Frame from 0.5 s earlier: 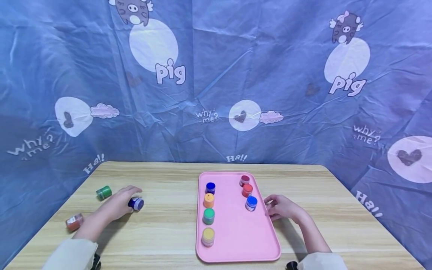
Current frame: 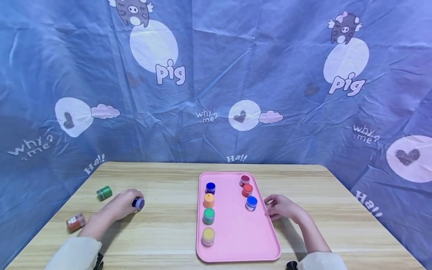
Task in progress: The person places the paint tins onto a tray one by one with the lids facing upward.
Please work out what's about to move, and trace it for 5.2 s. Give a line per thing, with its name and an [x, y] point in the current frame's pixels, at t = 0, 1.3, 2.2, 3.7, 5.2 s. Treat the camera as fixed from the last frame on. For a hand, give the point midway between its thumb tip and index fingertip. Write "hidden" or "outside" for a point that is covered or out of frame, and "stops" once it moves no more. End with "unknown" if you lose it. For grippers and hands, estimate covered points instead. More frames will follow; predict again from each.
purple paint tin: [138, 203] [164, 194] [201, 195] [254, 207] [257, 219]
left hand: [141, 209] [169, 198] [209, 200] [261, 212] [261, 223]

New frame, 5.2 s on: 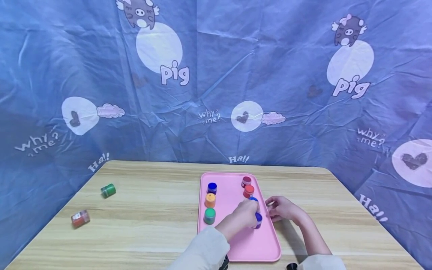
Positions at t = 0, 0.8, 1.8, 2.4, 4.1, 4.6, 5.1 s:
dark green paint tin: [108, 191] [108, 191] [108, 191] hidden hidden hidden [125, 187]
left hand: [262, 224] [253, 208] [173, 184] [132, 183] unknown

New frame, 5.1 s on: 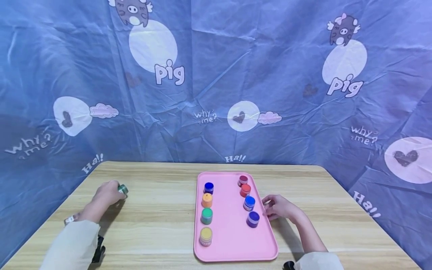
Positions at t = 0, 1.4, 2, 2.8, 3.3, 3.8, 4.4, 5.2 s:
dark green paint tin: [121, 190] [161, 191] [177, 194] [199, 198] [210, 201] [224, 205] [242, 212] [257, 233]
left hand: [122, 195] [164, 197] [182, 200] [204, 203] [216, 206] [231, 210] [248, 216] [261, 240]

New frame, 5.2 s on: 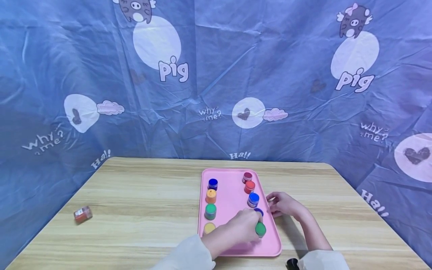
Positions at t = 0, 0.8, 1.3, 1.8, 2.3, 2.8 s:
dark green paint tin: [260, 230] [264, 240] stops
left hand: [264, 237] [269, 246] [267, 246] [239, 216] [211, 202] [188, 202]

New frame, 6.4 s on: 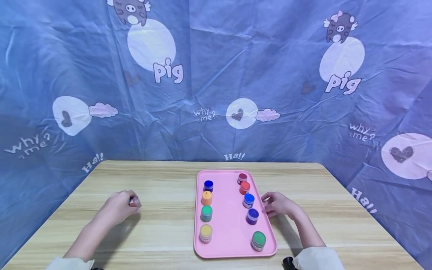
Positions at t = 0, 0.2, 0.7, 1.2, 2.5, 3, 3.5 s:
reddish-brown paint tin: [134, 202] [142, 202] [166, 200] [184, 199] [227, 195] [229, 193] hidden
left hand: [138, 209] [147, 209] [171, 206] [191, 207] [234, 201] [235, 198] unknown

